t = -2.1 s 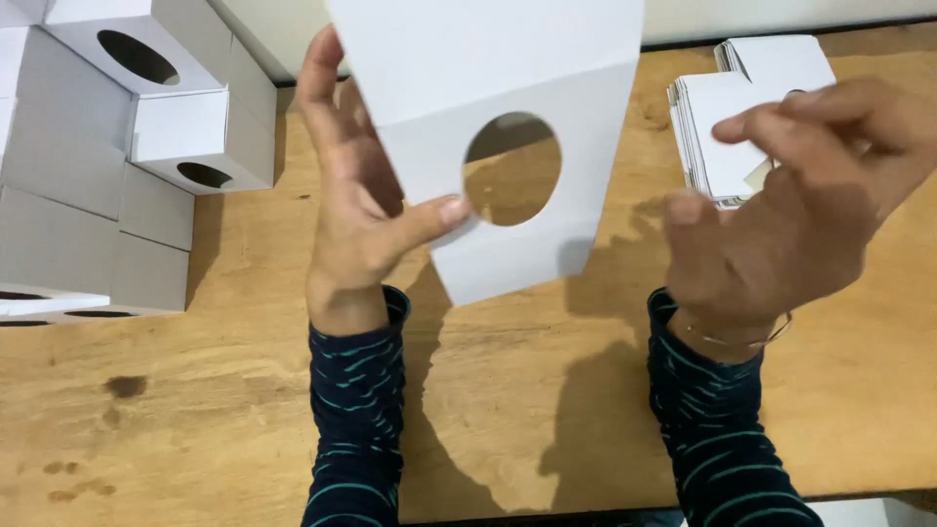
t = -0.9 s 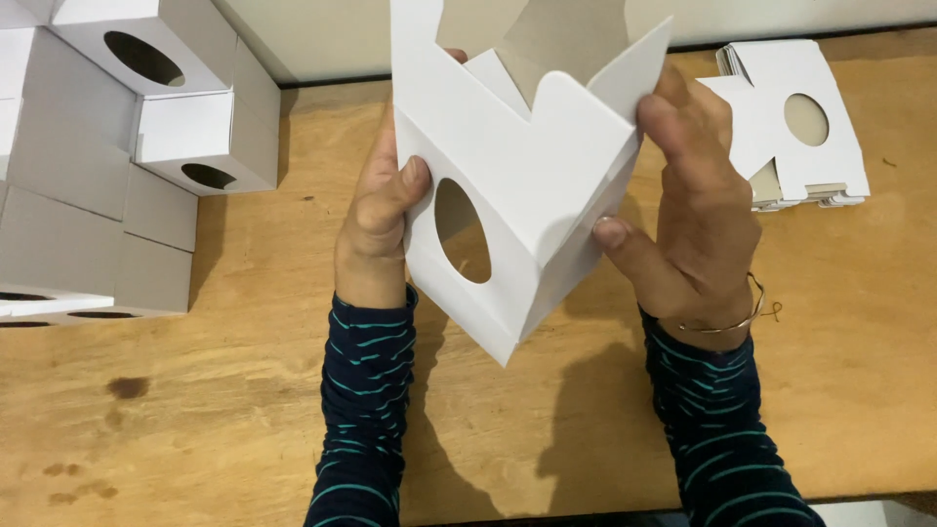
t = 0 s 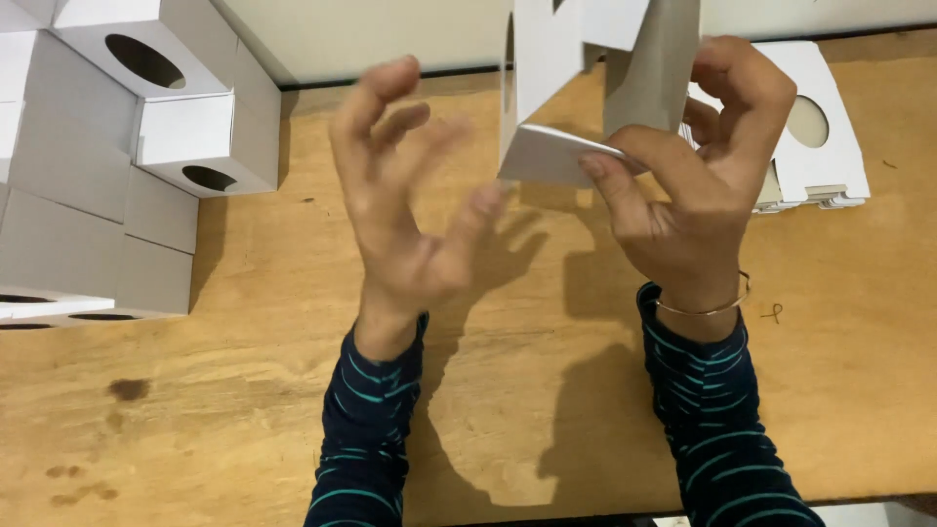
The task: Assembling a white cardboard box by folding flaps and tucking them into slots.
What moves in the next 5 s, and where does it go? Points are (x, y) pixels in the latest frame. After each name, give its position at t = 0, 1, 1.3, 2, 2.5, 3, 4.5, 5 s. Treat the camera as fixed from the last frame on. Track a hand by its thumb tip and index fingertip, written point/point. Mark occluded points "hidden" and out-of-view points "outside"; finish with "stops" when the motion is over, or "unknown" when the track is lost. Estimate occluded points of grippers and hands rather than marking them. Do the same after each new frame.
white cardboard box with oval window: (593, 95) (554, 96) (545, 100) (533, 107) (523, 106) (533, 119) (545, 113) (533, 117)
left hand: (491, 178)/(465, 121) (519, 157)/(508, 137) (511, 156)/(506, 139) (520, 177)/(563, 180) (534, 176)/(541, 188) (541, 180)/(538, 193) (535, 179)/(547, 193) (521, 181)/(538, 201)
right hand: (595, 137)/(609, 157) (606, 155)/(614, 140) (608, 147)/(609, 142) (586, 173)/(582, 167) (583, 170)/(581, 163) (603, 165)/(592, 167) (587, 180)/(577, 183) (588, 178)/(572, 188)

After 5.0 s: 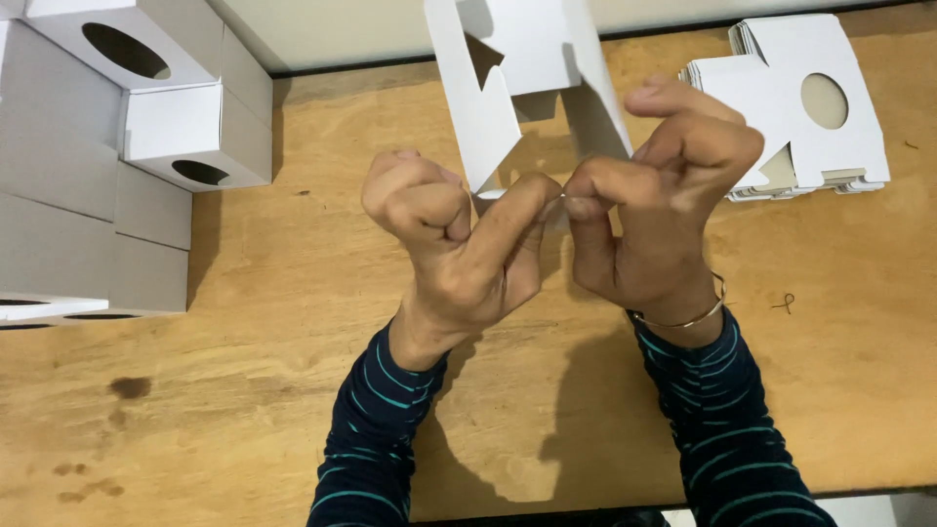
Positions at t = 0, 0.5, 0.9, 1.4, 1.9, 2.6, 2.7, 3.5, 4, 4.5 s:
white cardboard box with oval window: (534, 110) (550, 105) (572, 101) (587, 97) (579, 93) (593, 100) (576, 104) (552, 110) (525, 107) (506, 108)
left hand: (522, 180)/(540, 201) (530, 164)/(535, 193) (498, 172)/(531, 179) (452, 181)/(532, 165) (467, 163)/(529, 169) (466, 159)/(526, 164) (522, 155)/(532, 168) (539, 182)/(535, 173) (538, 171)/(536, 166) (526, 170)/(521, 167)
right hand: (594, 175)/(577, 184) (590, 165)/(574, 173) (582, 163)/(581, 159) (569, 168)/(573, 171) (565, 159)/(565, 163) (592, 158)/(583, 169) (590, 163)/(570, 172) (586, 165)/(579, 170) (576, 163)/(567, 166) (581, 157)/(561, 152)

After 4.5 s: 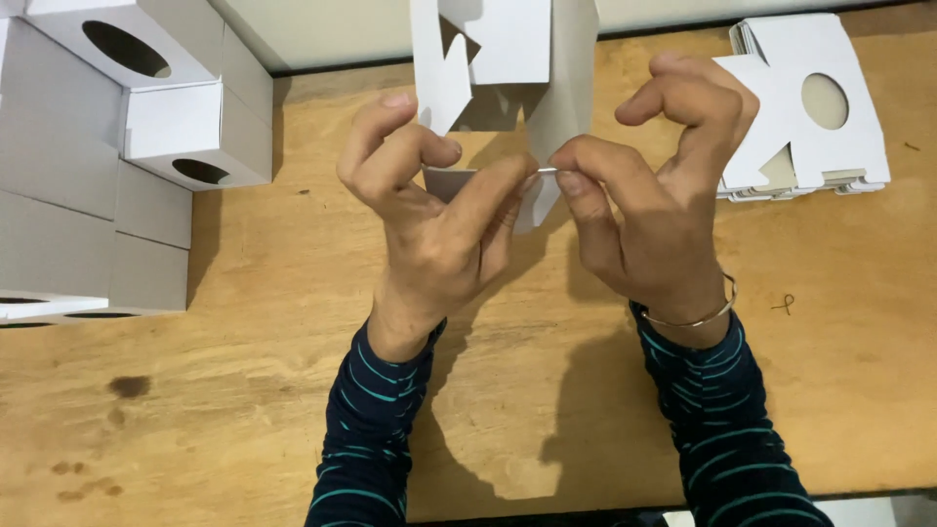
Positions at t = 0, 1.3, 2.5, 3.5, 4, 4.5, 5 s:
white cardboard box with oval window: (505, 105) (569, 130) (584, 117) (605, 112) (606, 113) (586, 120) (573, 117)
left hand: (524, 168)/(520, 165) (544, 241)/(411, 72) (527, 181)/(511, 175) (532, 181)/(538, 182) (536, 183)/(538, 177) (534, 184)/(535, 183) (527, 174)/(540, 176)
right hand: (579, 155)/(560, 151) (596, 200)/(619, 144) (575, 172)/(586, 184) (566, 185)/(573, 186) (575, 184)/(577, 186) (570, 187)/(571, 181) (584, 165)/(578, 172)

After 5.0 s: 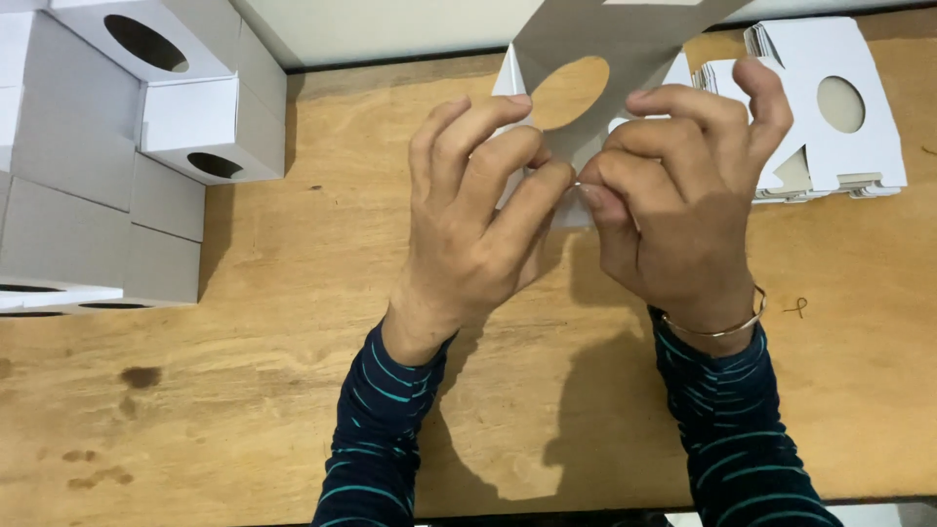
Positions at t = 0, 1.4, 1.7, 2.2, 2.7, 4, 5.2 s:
white cardboard box with oval window: (594, 114) (566, 123) (563, 126) (539, 119) (524, 118) (510, 121) (512, 123)
left hand: (548, 170)/(560, 173) (568, 189)/(568, 183) (573, 188)/(559, 185) (544, 157)/(551, 185) (525, 152)/(543, 181) (547, 158)/(553, 190) (535, 186)/(548, 199)
right hand: (604, 162)/(596, 170) (592, 185)/(595, 178) (606, 180)/(603, 174) (592, 182)/(589, 172) (593, 170)/(591, 170) (603, 176)/(594, 177) (583, 197)/(579, 193)

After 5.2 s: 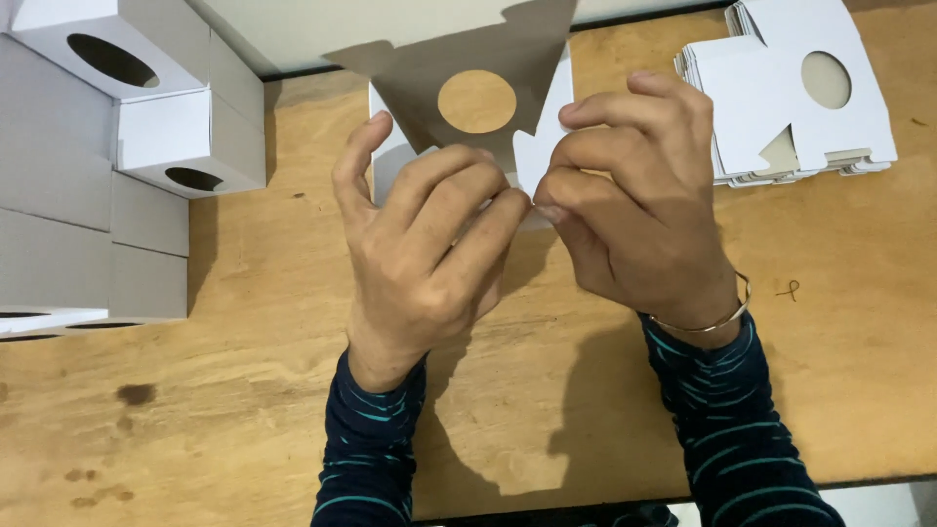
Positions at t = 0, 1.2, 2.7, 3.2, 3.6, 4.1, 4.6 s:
white cardboard box with oval window: (471, 129) (488, 129) (565, 120) (546, 112) (534, 113) (549, 108) (592, 109)
left hand: (497, 191)/(515, 203) (490, 187)/(494, 194) (504, 175)/(520, 185) (469, 171)/(461, 176) (456, 169)/(454, 176) (452, 180)/(453, 177) (607, 257)/(491, 98)
right hand: (546, 200)/(546, 195) (590, 178)/(582, 169) (556, 168)/(558, 185) (652, 138)/(648, 141) (655, 146)/(651, 136) (659, 162)/(664, 155) (634, 150)/(638, 143)

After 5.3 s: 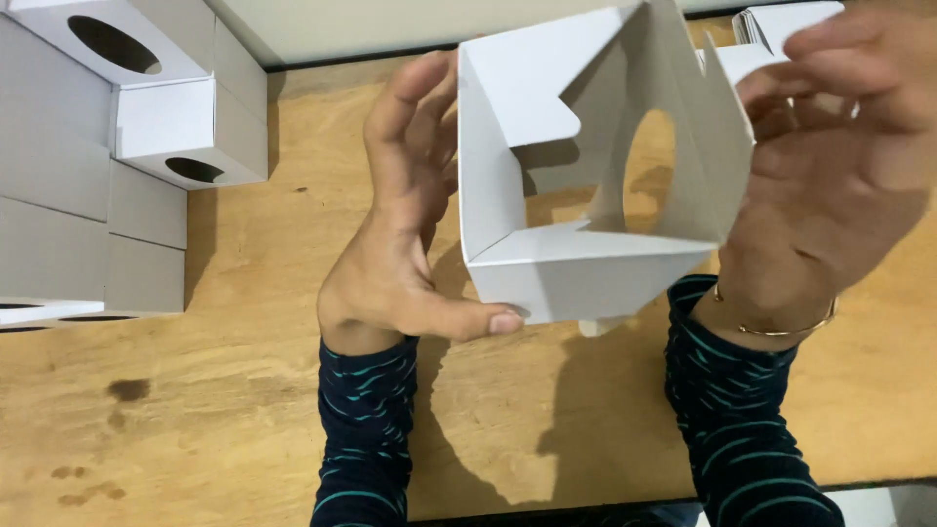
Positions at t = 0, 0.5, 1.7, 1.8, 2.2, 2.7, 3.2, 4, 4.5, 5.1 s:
white cardboard box with oval window: (593, 173) (586, 198) (584, 145) (587, 143) (590, 152) (603, 165) (601, 187) (576, 110) (534, 122) (520, 139)
left hand: (522, 318)/(431, 66) (494, 250)/(454, 66) (582, 249)/(518, 119) (586, 245)/(525, 122) (584, 243)/(532, 129) (589, 256)/(554, 147) (589, 247)/(557, 195) (517, 156)/(522, 205) (567, 187)/(527, 195) (551, 189)/(513, 185)
right hand: (730, 170)/(811, 63) (631, 151)/(650, 132) (599, 175)/(621, 155) (586, 179)/(631, 151) (583, 192)/(615, 179) (591, 217)/(613, 206) (585, 199)/(599, 208) (613, 176)/(638, 139) (579, 181)/(611, 158) (610, 172)/(618, 169)

